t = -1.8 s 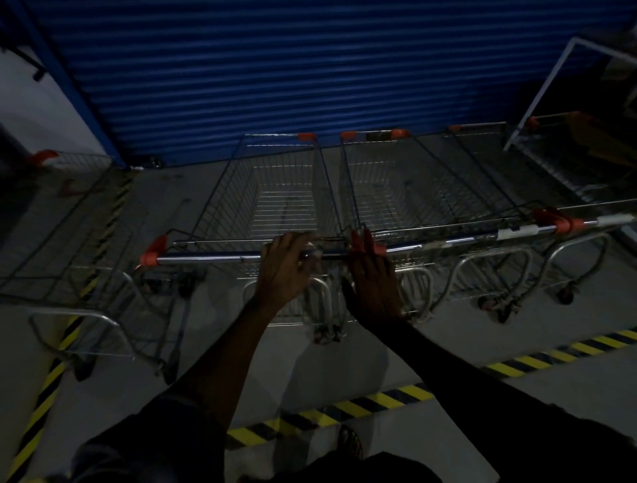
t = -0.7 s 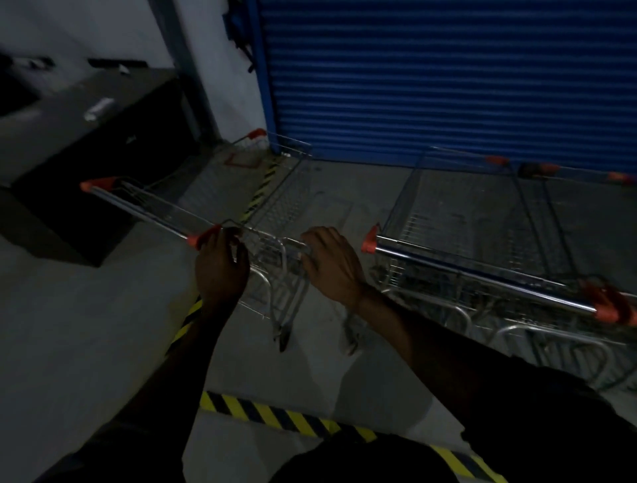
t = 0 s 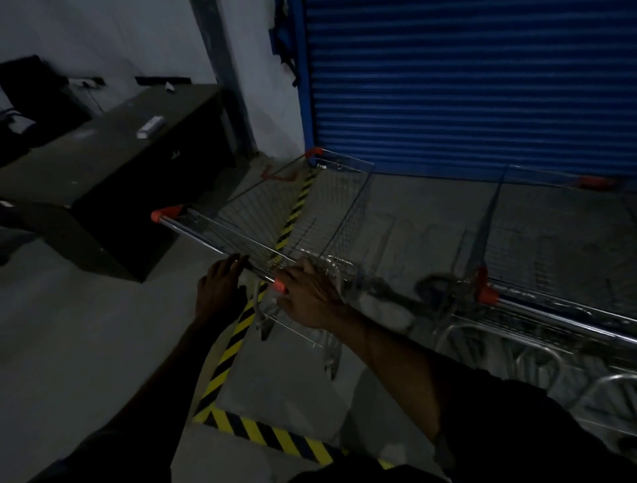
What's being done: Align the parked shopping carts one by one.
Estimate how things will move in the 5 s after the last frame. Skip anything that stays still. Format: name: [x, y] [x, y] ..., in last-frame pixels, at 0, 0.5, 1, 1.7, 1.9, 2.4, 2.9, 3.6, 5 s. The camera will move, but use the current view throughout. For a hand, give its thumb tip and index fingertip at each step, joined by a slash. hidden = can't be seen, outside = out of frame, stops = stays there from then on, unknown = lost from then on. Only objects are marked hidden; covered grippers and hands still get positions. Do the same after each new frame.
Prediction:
wire shopping cart with orange handle caps: [282, 227] [286, 223] [324, 229] [357, 235] [359, 236] [373, 235] [372, 236] [397, 240] [393, 239]
wire shopping cart with orange handle caps: [562, 264] [562, 264] [562, 264] [581, 269] [581, 268] [577, 271] [573, 269] [576, 270] [580, 270]
left hand: [242, 290]/[244, 258] [289, 278]/[286, 261] [344, 290]/[342, 269] [397, 299]/[387, 280] [449, 315]/[444, 288] [473, 308]/[478, 280] [464, 314]/[466, 291] [485, 326]/[489, 299] [478, 326]/[477, 303]
right hand: [278, 296]/[283, 282] [316, 293]/[320, 279] [406, 304]/[412, 289] [462, 305]/[484, 276] [469, 324]/[492, 289] [479, 321]/[490, 290] [497, 334]/[494, 308] [497, 341]/[497, 314] [497, 347]/[499, 311]

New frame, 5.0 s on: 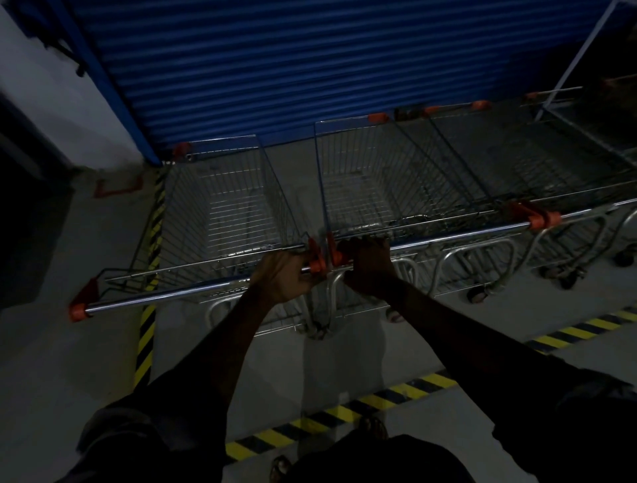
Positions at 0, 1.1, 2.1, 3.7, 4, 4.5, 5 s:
wire shopping cart with orange handle caps: [224, 225] [221, 227] [210, 232] [212, 231] [212, 230] [220, 215] [223, 207]
wire shopping cart with orange handle caps: [390, 192] [387, 194] [382, 194] [372, 190] [374, 189] stops
left hand: [325, 272]/[320, 252] [330, 270]/[324, 242] [286, 291]/[284, 262] [222, 300]/[219, 290] [243, 298]/[238, 273] [305, 269]/[307, 249] [306, 261]/[308, 242]
right hand: [348, 281]/[339, 252] [347, 279]/[338, 251] [331, 285]/[334, 245] [300, 283]/[310, 256] [306, 278]/[324, 238] [312, 274]/[330, 233] [322, 265]/[332, 231]

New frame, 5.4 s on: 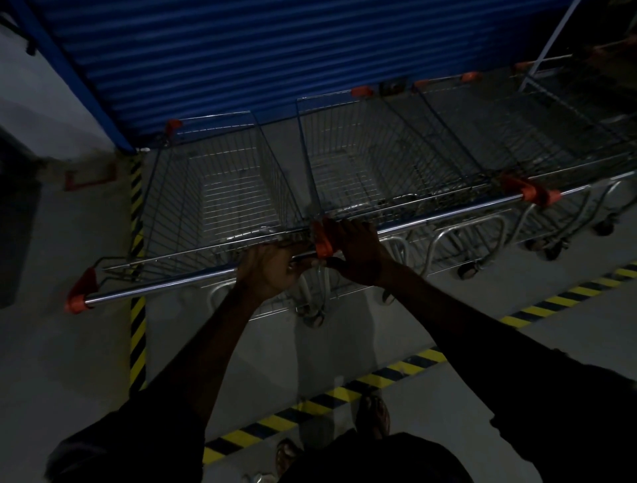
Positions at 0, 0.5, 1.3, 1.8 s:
wire shopping cart with orange handle caps: [219, 204] [222, 206] [233, 208] [245, 210]
wire shopping cart with orange handle caps: [376, 169] [379, 171] [395, 170] [413, 174]
left hand: [314, 259]/[313, 239] [311, 259]/[309, 240] [313, 255]/[307, 240] [326, 266]/[316, 235]
right hand: [322, 259]/[331, 219] [326, 257]/[332, 220] [327, 259]/[334, 226] [345, 275]/[343, 228]

